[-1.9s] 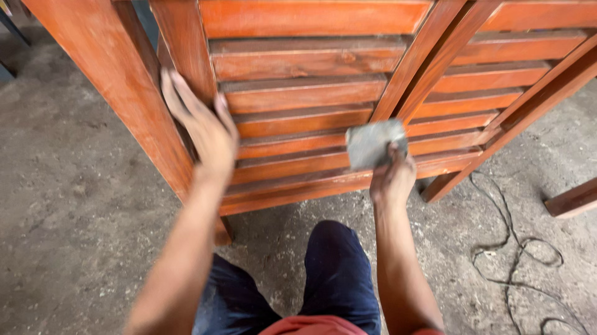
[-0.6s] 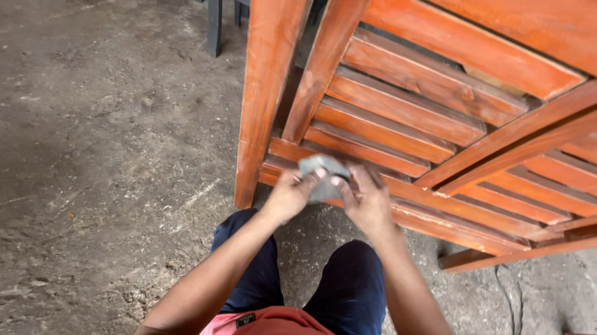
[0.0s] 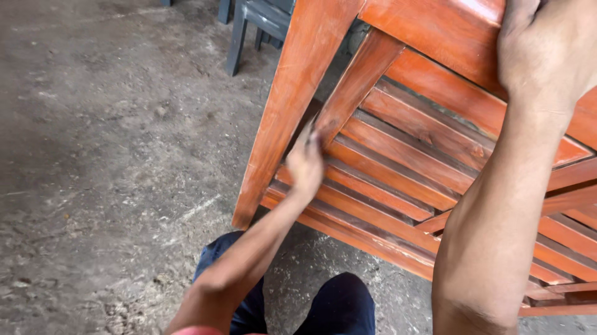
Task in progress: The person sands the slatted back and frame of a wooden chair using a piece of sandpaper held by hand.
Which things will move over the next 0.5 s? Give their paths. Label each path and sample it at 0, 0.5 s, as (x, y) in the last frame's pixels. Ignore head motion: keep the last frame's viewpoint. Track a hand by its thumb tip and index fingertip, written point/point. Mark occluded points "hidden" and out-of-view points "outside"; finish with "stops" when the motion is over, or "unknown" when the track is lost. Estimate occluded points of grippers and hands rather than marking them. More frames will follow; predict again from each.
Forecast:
folded grey and yellow sandpaper: (331, 110) (362, 54)
left hand: (315, 129)/(312, 114) (368, 67)/(364, 58)

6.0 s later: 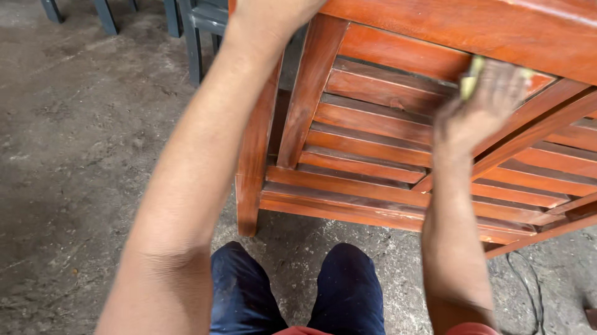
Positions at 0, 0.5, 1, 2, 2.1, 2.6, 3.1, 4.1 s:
folded grey and yellow sandpaper: (485, 78) (363, 87) (356, 241) (334, 231) (333, 235) (326, 238) (359, 237) hidden
right hand: (470, 85)/(485, 52) (331, 117)/(343, 91) (367, 239)/(370, 247) (443, 269)/(441, 263) (447, 256)/(445, 249) (372, 273)/(374, 239) (366, 240)/(368, 230) (405, 218)/(404, 208)

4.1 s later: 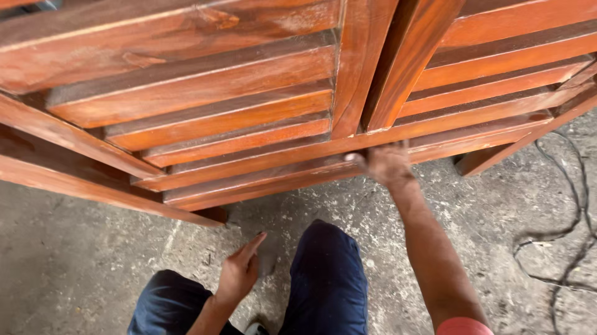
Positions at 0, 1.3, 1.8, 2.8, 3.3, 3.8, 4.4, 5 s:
folded grey and yellow sandpaper: hidden (59, 54) (27, 100) outside outside outside outside outside
left hand: (255, 256)/(261, 233) outside outside outside outside outside outside outside
right hand: (344, 158)/(350, 140) (74, 71)/outside (23, 127)/outside outside outside outside outside (0, 132)/outside

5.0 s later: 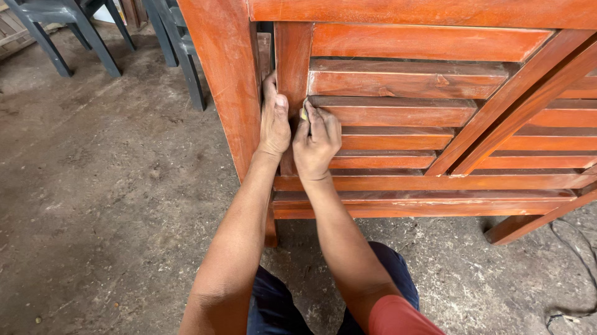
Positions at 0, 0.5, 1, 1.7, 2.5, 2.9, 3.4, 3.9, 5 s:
folded grey and yellow sandpaper: (304, 114) (306, 112) (303, 88) (300, 82) (299, 49) (308, 68) (316, 59) (297, 111) (396, 156)
left hand: (277, 100)/(279, 67) (277, 102)/(280, 69) (276, 99)/(276, 68) (277, 101)/(279, 69) (275, 100)/(273, 69) (272, 102)/(268, 67) (275, 100)/(268, 69) (273, 98)/(266, 68) (274, 107)/(263, 76)
right hand: (307, 114)/(308, 101) (310, 114)/(309, 101) (307, 86)/(308, 72) (308, 88)/(306, 67) (303, 63)/(304, 37) (310, 45)/(314, 47) (305, 45)/(310, 50) (299, 94)/(309, 101) (410, 143)/(412, 135)

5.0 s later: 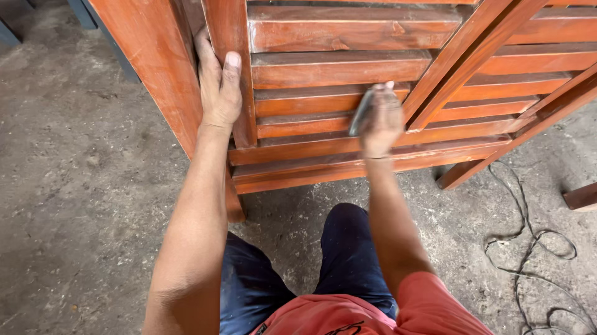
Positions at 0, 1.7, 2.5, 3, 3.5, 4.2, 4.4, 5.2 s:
folded grey and yellow sandpaper: (363, 112) (373, 140) (400, 134) (389, 144) (388, 112) (394, 114) (393, 116) (389, 114)
left hand: (234, 58)/(213, 20) (258, 99)/(232, 85) (261, 110)/(232, 93) (256, 109)/(234, 93) (252, 110)/(237, 99) (315, 135)/(303, 110) (332, 111)/(311, 85) (330, 105)/(300, 104)
right hand: (377, 97)/(379, 88) (362, 136)/(346, 136) (388, 144)/(400, 129) (383, 137)/(390, 125) (393, 126)/(393, 109) (387, 118)/(399, 116) (390, 125)/(401, 125) (389, 129)/(390, 113)

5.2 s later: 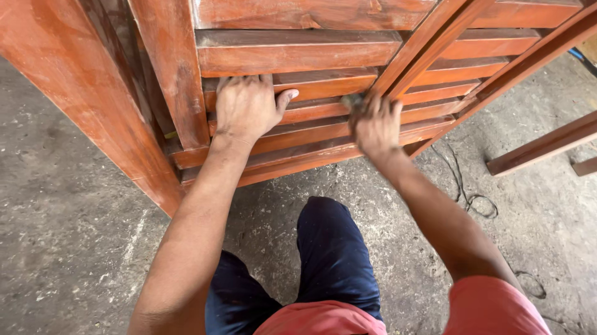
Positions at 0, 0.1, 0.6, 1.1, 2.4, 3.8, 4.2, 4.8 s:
folded grey and yellow sandpaper: (354, 102) (360, 105) (361, 97) (357, 118) (379, 81) (377, 78) (357, 108) (360, 112)
right hand: (355, 118)/(355, 101) (358, 112)/(365, 107) (358, 109)/(367, 102) (355, 131)/(360, 126) (389, 94)/(382, 78) (376, 95)/(376, 80) (349, 118)/(354, 107) (351, 131)/(358, 115)

